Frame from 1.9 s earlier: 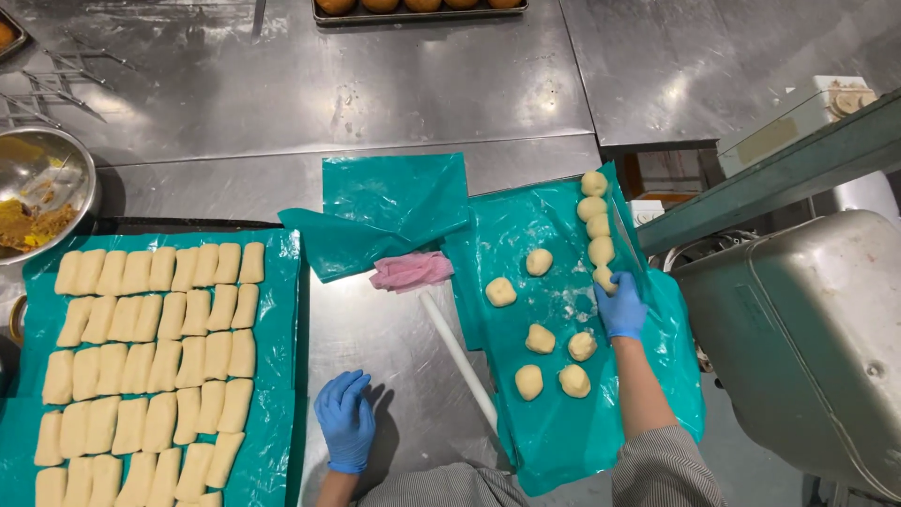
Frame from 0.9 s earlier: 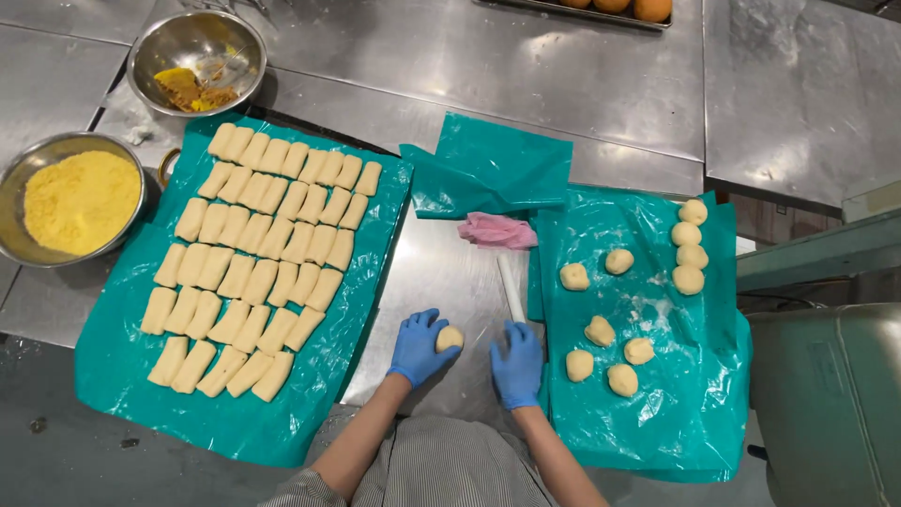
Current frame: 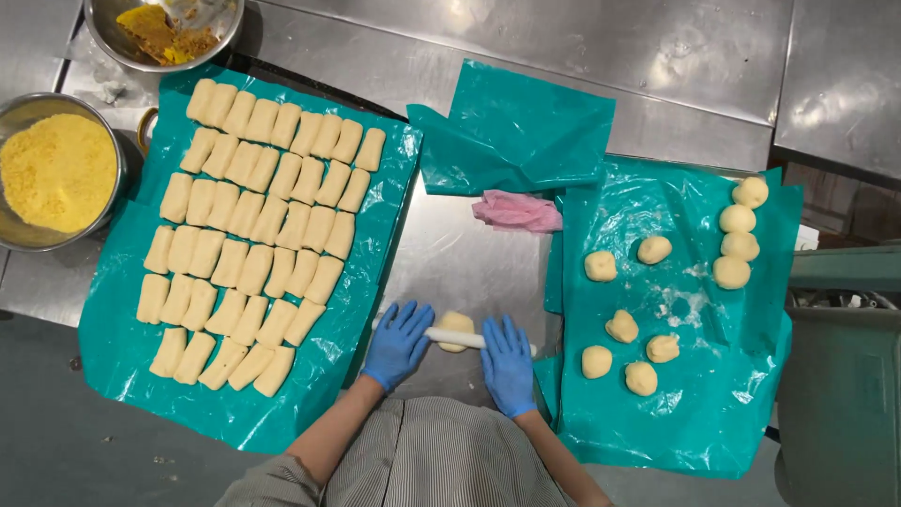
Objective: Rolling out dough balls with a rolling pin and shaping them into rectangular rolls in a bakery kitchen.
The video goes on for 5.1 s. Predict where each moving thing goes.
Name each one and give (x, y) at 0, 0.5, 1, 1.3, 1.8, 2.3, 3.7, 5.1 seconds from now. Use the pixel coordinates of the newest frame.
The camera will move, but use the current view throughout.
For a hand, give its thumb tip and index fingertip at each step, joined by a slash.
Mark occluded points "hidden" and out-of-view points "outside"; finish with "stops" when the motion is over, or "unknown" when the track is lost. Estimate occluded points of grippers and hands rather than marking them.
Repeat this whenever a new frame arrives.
white rolling pin: (453, 337) (456, 286) (461, 312) (458, 331) (451, 387) (524, 312) (535, 311) (535, 311)
pale dough piece: (453, 331) (456, 313) (462, 322) (459, 319) (457, 344) (459, 345) (456, 337) (443, 364)
left hand: (430, 341)/(433, 315) (440, 241)/(434, 214) (439, 261)/(434, 233) (434, 318)/(418, 283) (417, 409)/(417, 376) (469, 319)/(468, 287) (448, 341)/(436, 302) (440, 358)/(439, 330)
right hand: (482, 351)/(487, 323) (476, 295)/(473, 278) (498, 285)/(496, 265) (479, 334)/(498, 301) (480, 410)/(484, 386) (519, 372)/(540, 353) (463, 339)/(487, 308) (451, 374)/(441, 361)

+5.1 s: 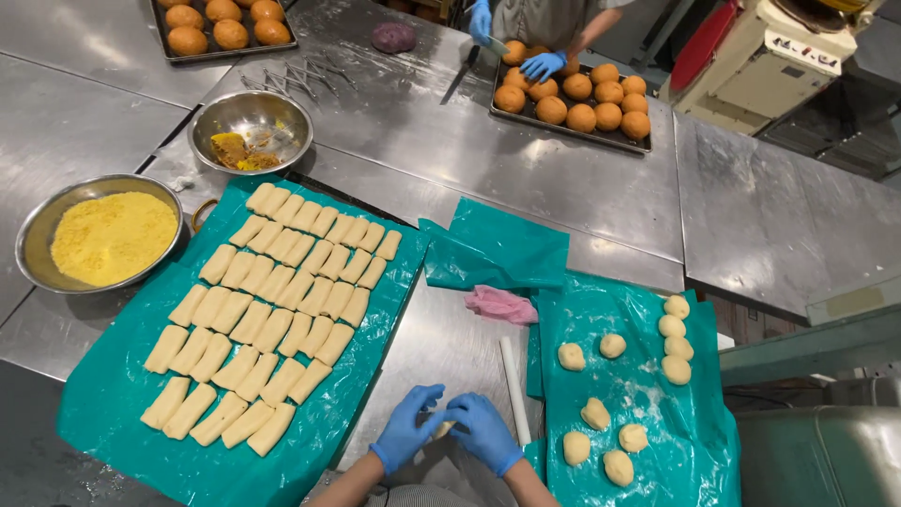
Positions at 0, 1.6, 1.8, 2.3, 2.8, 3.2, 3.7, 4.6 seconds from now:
pale dough piece: (443, 424) (166, 378) (157, 379) (132, 396) hidden hidden hidden (144, 393)
pale dough piece: (677, 369) (677, 369) (677, 369) (677, 369) (677, 369) (691, 363) (693, 382) (462, 427)
left hand: (443, 415)/(444, 388) (164, 376)/(153, 371) (140, 377)/(129, 367) (124, 380)/(114, 368) (303, 326)/(292, 314) (470, 383)/(473, 360) (455, 371)/(457, 349) (470, 426)/(470, 409)
right hand: (451, 434)/(444, 418) (477, 459)/(479, 428) unknown

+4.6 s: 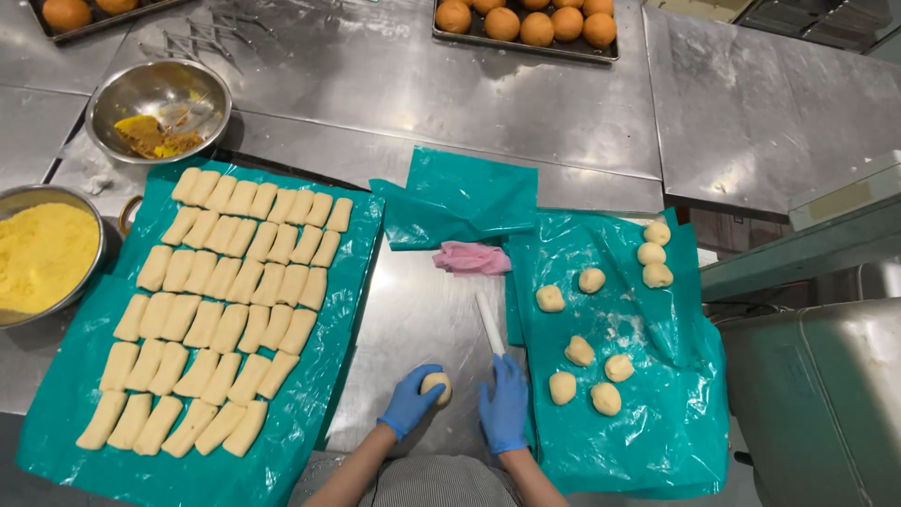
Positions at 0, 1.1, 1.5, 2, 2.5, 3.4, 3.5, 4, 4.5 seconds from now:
white rolling pin: (494, 338) (425, 387) (425, 343) (427, 360) (432, 379) (419, 414) (420, 414) (424, 426) (436, 332)
pale dough piece: (436, 387) (425, 383) (424, 372) (424, 362) (429, 361) (417, 389) stops
left hand: (440, 388)/(439, 371) (403, 387)/(397, 355) (400, 301)/(388, 271) (403, 329)/(387, 295) (409, 349)/(388, 315) (393, 414)/(393, 397) (390, 407)/(393, 387) (382, 436)/(398, 410) (408, 316)/(407, 310)
right hand: (481, 385)/(492, 358) (445, 391)/(456, 359) (441, 321)/(450, 287) (450, 349)/(449, 334) (453, 364)/(471, 328) (445, 417)/(445, 399) (444, 406)/(449, 378) (460, 430)/(454, 407) (452, 321)/(447, 307)

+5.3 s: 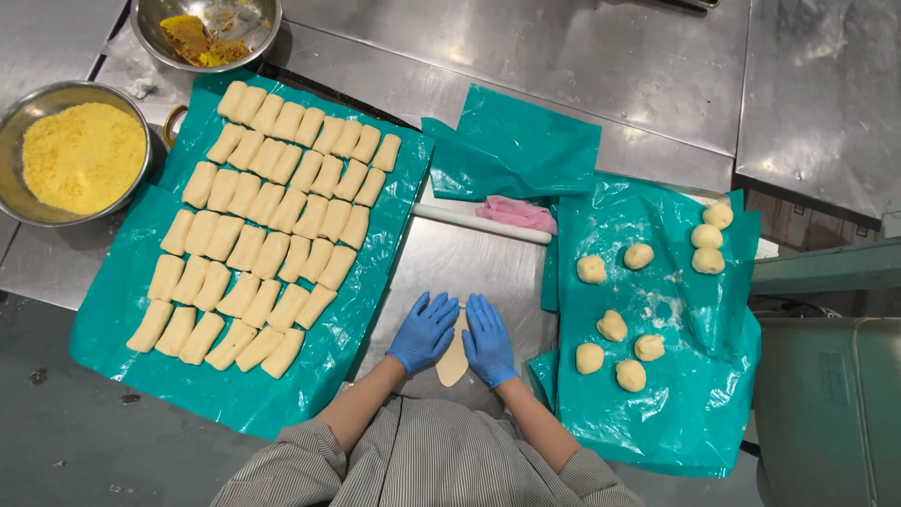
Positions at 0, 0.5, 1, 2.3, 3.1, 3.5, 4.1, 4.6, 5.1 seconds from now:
pale dough piece: (453, 352) (452, 351) (452, 346) (452, 344) (403, 375) (118, 299) (125, 319) (125, 324) (127, 327)
left hand: (454, 329)/(457, 308) (448, 395)/(448, 334) (452, 378)/(439, 319) (450, 351)/(446, 319) (414, 363)/(424, 356) (128, 302)/(121, 291) (123, 318)/(127, 309) (121, 322)/(117, 314) (114, 323)/(119, 318)
right hand: (464, 331)/(469, 302) (453, 389)/(470, 342) (455, 368)/(479, 329) (458, 351)/(463, 329) (427, 372)/(410, 362) (453, 371)/(460, 328) (477, 376)/(477, 342) stops

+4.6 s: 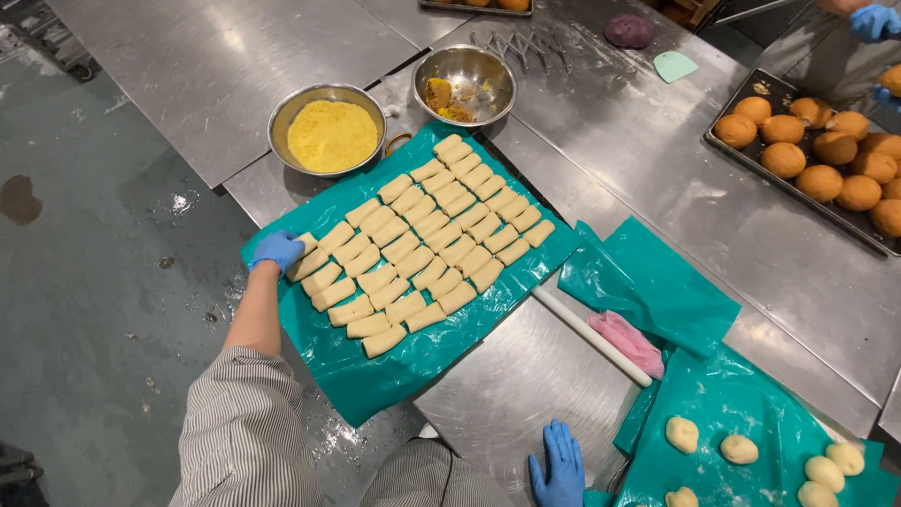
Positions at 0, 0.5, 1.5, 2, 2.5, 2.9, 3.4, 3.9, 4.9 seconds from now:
pale dough piece: (816, 496) (816, 496) (816, 496) (847, 480) (898, 506) outside (736, 482) (705, 479) (643, 467)
pale dough piece: (824, 473) (824, 473) (824, 473) (824, 473) outside outside (742, 504) outside (689, 499)
pale dough piece: (845, 458) (845, 458) (845, 458) (845, 458) (845, 458) (845, 458) (845, 458) (845, 458) outside
left hand: (299, 244)/(297, 238) (295, 242)/(296, 242) (530, 456)/(549, 432) (545, 444)/(556, 419) (555, 446)/(567, 422) (555, 447)/(565, 423) outside/(715, 469) (725, 479)/(726, 468) (658, 458)/(658, 461)
right hand: (533, 456)/(550, 425) (533, 460)/(548, 425) (695, 468)/(715, 459) (818, 460)/(862, 461) outside outside (721, 483)/(758, 482) outside/(825, 483) outside

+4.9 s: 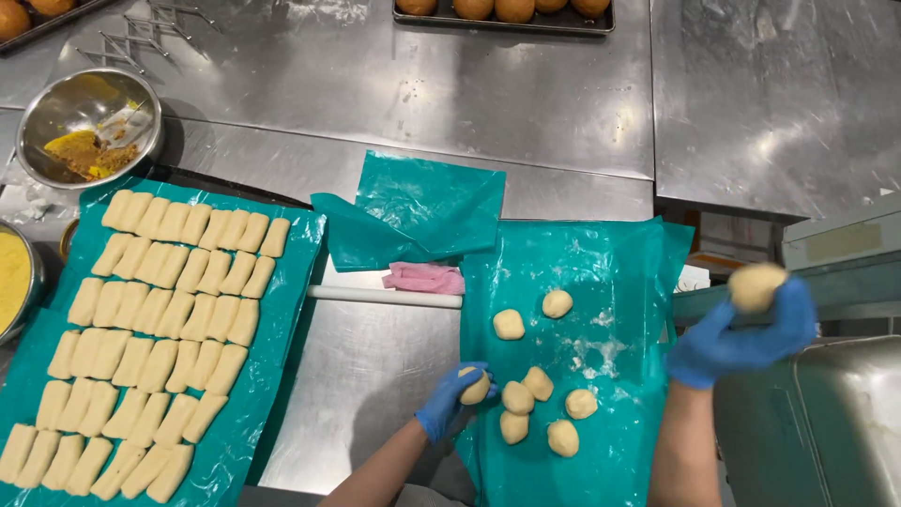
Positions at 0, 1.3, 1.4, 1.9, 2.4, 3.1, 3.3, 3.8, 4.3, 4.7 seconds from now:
white rolling pin: (384, 297) (373, 345) (359, 403) (358, 375) (344, 359) (339, 431) (336, 468) (333, 425) (321, 333) (321, 333)
pale dough piece: (474, 386) (380, 391) (378, 407) (383, 397) (377, 370) (383, 395) (385, 404) (386, 407) (379, 422) (378, 431)
pale dough piece: (756, 286) (550, 342) stops
left hand: (477, 372)/(487, 368) (331, 368)/(339, 350) (336, 402)/(338, 370) (352, 364)/(344, 329) (352, 333)/(343, 297) (344, 417)/(328, 378) (338, 474)/(330, 435) (350, 413)/(348, 375) (379, 380)/(377, 345) (373, 412)/(376, 377)
right hand: (737, 297)/(786, 288) (410, 372)/(415, 356) (405, 413)/(408, 392) (400, 368)/(411, 336) (386, 369)/(387, 349) (397, 423)/(410, 386) (401, 467)/(404, 442) (403, 404)/(416, 371) (386, 381)/(389, 353) (379, 410)/(382, 379)

